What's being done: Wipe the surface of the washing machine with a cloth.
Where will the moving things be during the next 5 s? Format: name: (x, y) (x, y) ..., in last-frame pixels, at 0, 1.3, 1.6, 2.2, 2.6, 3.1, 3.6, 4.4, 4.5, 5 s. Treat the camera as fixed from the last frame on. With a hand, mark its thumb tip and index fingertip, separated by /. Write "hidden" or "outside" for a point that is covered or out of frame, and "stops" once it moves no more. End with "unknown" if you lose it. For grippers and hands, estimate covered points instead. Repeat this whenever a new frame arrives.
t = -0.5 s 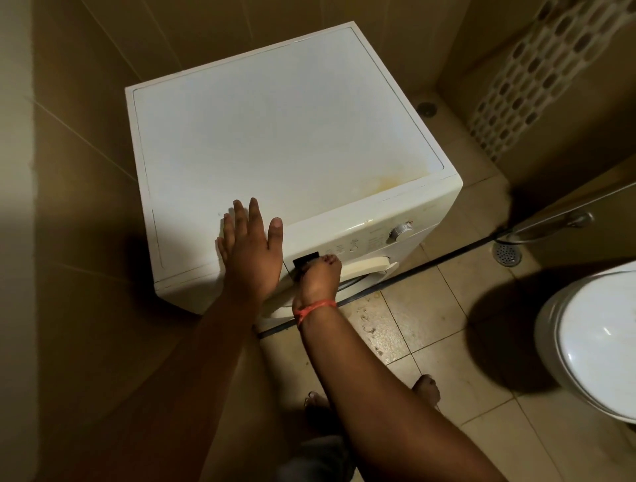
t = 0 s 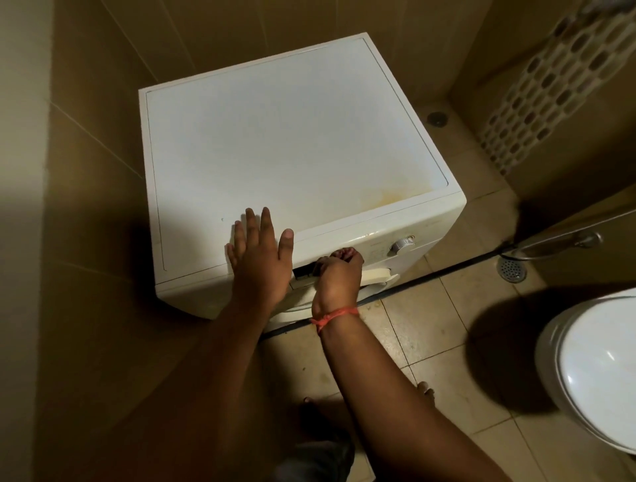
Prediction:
red checkered cloth: (326, 262) (355, 262) (377, 266) (449, 234) (387, 242) (366, 263) (451, 227) (419, 213) (433, 221) (384, 257)
left hand: (284, 233)/(264, 209) (312, 231)/(291, 205) (326, 221)/(300, 200) (378, 197)/(343, 179) (372, 192)/(344, 172) (339, 205)/(320, 180) (337, 200)/(315, 179) (365, 195)/(345, 172) (366, 195)/(346, 172) (353, 206)/(334, 184)
right hand: (319, 264)/(332, 250) (353, 265)/(352, 249) (380, 273)/(374, 260) (455, 236)/(461, 221) (389, 249)/(388, 233) (368, 268)/(371, 256) (447, 226)/(458, 215) (398, 236)/(391, 221) (425, 230)/(424, 216) (378, 257)/(390, 250)

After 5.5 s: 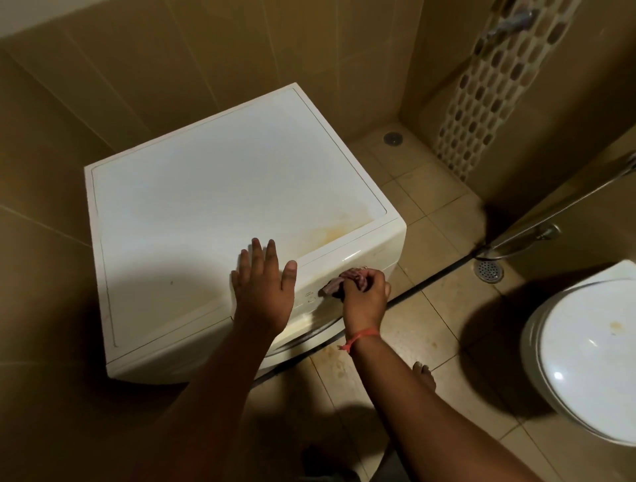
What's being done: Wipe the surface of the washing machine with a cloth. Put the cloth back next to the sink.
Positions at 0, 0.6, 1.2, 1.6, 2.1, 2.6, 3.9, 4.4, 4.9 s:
red checkered cloth: (349, 281) (360, 254) (372, 258) (396, 309) outside hidden hidden hidden hidden
left hand: (288, 263)/(269, 241) (317, 246)/(289, 228) (296, 276)/(265, 258) (359, 283)/(372, 282) outside unknown
right hand: (350, 282)/(358, 273) (356, 261)/(362, 248) (373, 259)/(382, 245) (419, 321)/(410, 295) outside unknown

